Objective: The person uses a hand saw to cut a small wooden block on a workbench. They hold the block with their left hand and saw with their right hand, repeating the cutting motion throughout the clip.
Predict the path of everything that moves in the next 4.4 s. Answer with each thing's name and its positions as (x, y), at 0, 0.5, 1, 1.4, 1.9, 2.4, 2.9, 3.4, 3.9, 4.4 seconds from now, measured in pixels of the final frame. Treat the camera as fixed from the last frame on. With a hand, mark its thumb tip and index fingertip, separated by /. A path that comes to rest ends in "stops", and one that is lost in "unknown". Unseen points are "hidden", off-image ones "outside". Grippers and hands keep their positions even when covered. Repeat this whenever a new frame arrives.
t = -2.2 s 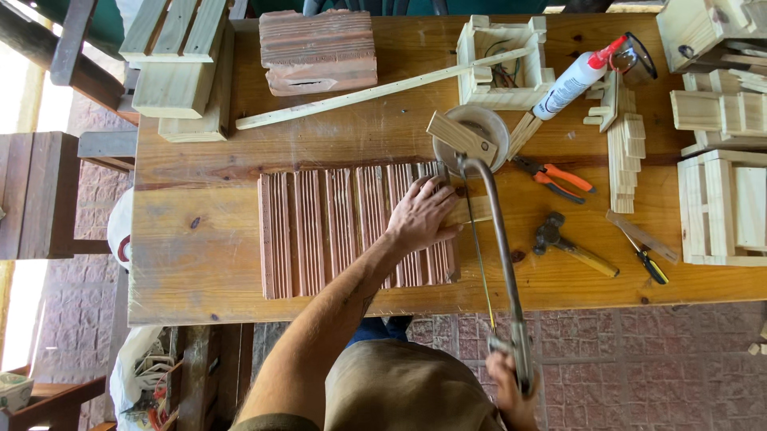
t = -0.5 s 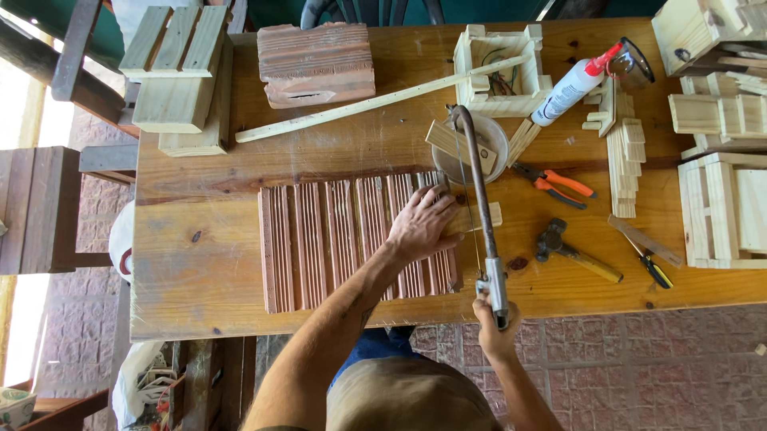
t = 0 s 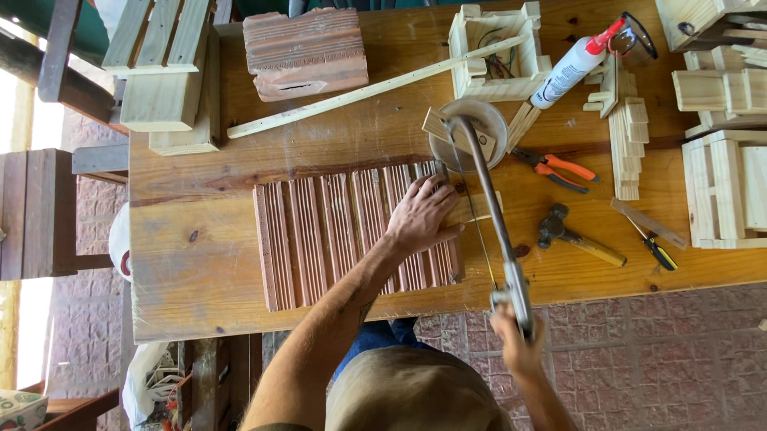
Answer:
metal hacksaw: (499, 225) (517, 247) (506, 245) (494, 194) (490, 194) (503, 228) (519, 249) (502, 225) (500, 203) (498, 191)
right hand: (499, 317)/(504, 332) (515, 341)/(523, 356) (500, 334)/(504, 345) (489, 276)/(499, 300) (496, 272)/(504, 294) (501, 311)/(509, 322) (503, 335)/(512, 350) (502, 315)/(500, 319) (496, 295)/(505, 312) (484, 280)/(493, 296)

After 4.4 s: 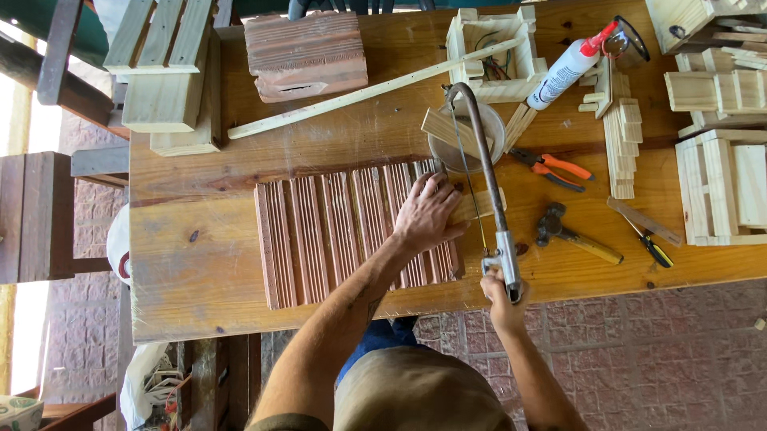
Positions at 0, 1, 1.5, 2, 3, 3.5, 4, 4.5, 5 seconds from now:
metal hacksaw: (494, 194) (498, 219) (511, 272) (496, 202) (562, 243) (583, 229) (540, 224) (540, 225) (537, 246)
small flat wooden block: (472, 206) (472, 225) (474, 213) (475, 215) (488, 217) (459, 196) (454, 220) (448, 217) (450, 208)
left hand: (462, 235)/(457, 202) (467, 239)/(461, 206) (468, 237)/(461, 204) (463, 242)/(458, 209) (478, 244)/(467, 209) (445, 221)/(453, 207) (433, 236)/(425, 221) (421, 221)/(425, 213) (440, 222)/(436, 211)
right hand: (481, 282)/(491, 297) (486, 297)/(491, 310) (511, 366)/(525, 366) (491, 279)/(497, 306) (548, 364)/(558, 380) (556, 333)/(571, 355) (541, 327)/(554, 345) (524, 323)/(534, 348) (512, 346)/(523, 369)

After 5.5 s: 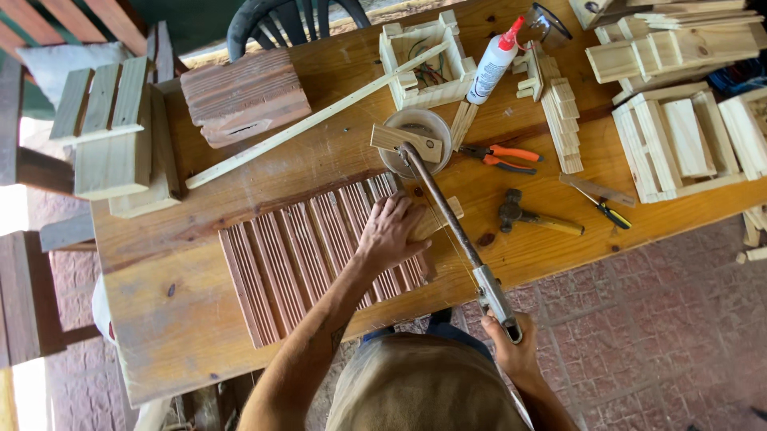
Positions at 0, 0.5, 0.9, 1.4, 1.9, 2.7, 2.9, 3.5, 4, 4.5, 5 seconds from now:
metal hacksaw: (461, 237) (462, 237) (468, 237) (450, 241) (443, 221) (452, 225) (471, 258) (465, 255) (463, 250) (460, 240) (444, 225)
small flat wooden block: (435, 219) (435, 217) (436, 216) (420, 219) (419, 213) (421, 212) (421, 211) (421, 217) stops
left hand: (431, 243)/(423, 204) (435, 240)/(418, 209) (436, 240)/(419, 210) (416, 235)/(407, 191) (421, 243)/(405, 210) (419, 231)/(403, 206) (418, 231)/(402, 208) stops
right hand: (486, 318)/(487, 330) (499, 317)/(511, 335) (494, 324)/(509, 339) (467, 327)/(468, 335) (461, 303)/(470, 319) (464, 316)/(477, 333) (486, 343)/(497, 335) (472, 339)/(471, 352) (474, 334)/(477, 334) (471, 332)/(490, 320) (453, 309)/(461, 306)

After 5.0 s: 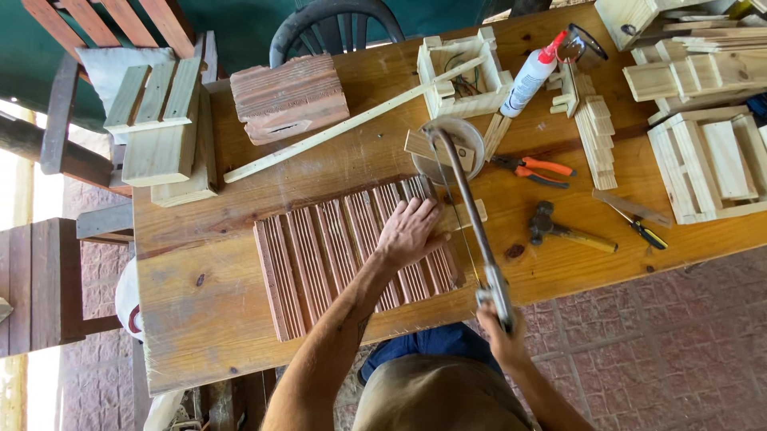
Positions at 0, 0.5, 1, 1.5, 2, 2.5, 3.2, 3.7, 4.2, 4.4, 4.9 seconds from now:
metal hacksaw: (477, 227) (476, 213) (482, 224) (490, 216) (485, 213) (482, 225) (485, 211) (484, 214) (483, 215) (498, 243) (497, 217)
left hand: (450, 235)/(438, 208) (450, 234)/(437, 207) (451, 236)/(441, 207) (455, 241)/(444, 211) (461, 236)/(448, 201) (460, 237)/(447, 206) (462, 237)/(447, 204) (460, 237)/(447, 206) (461, 234)/(448, 204) (462, 233)/(449, 202) (467, 240)/(451, 213)
right hand: (483, 313)/(492, 311) (482, 306)/(494, 317) (484, 314)/(487, 320) (479, 307)/(492, 320) (488, 309)/(501, 321) (488, 316)/(500, 328) (493, 305)/(496, 313) (488, 303)/(492, 316) (488, 305)/(492, 315) (500, 332)/(498, 338) (490, 307)/(504, 321)

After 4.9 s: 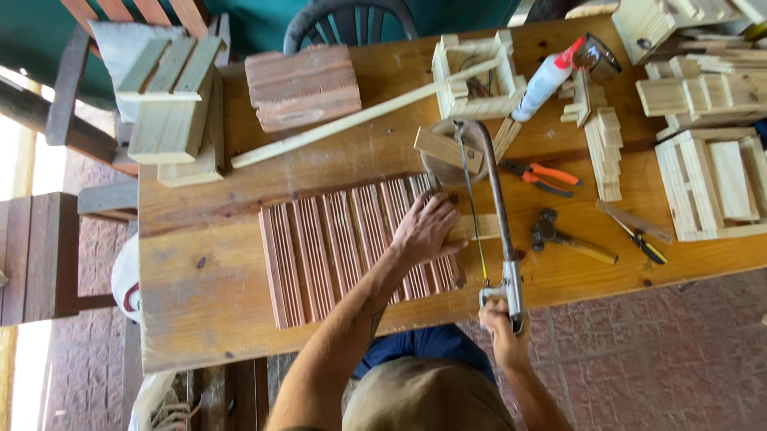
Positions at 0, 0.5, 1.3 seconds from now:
right hand: (490, 312)/(502, 327) (493, 309)/(498, 318) (498, 298)/(509, 311)

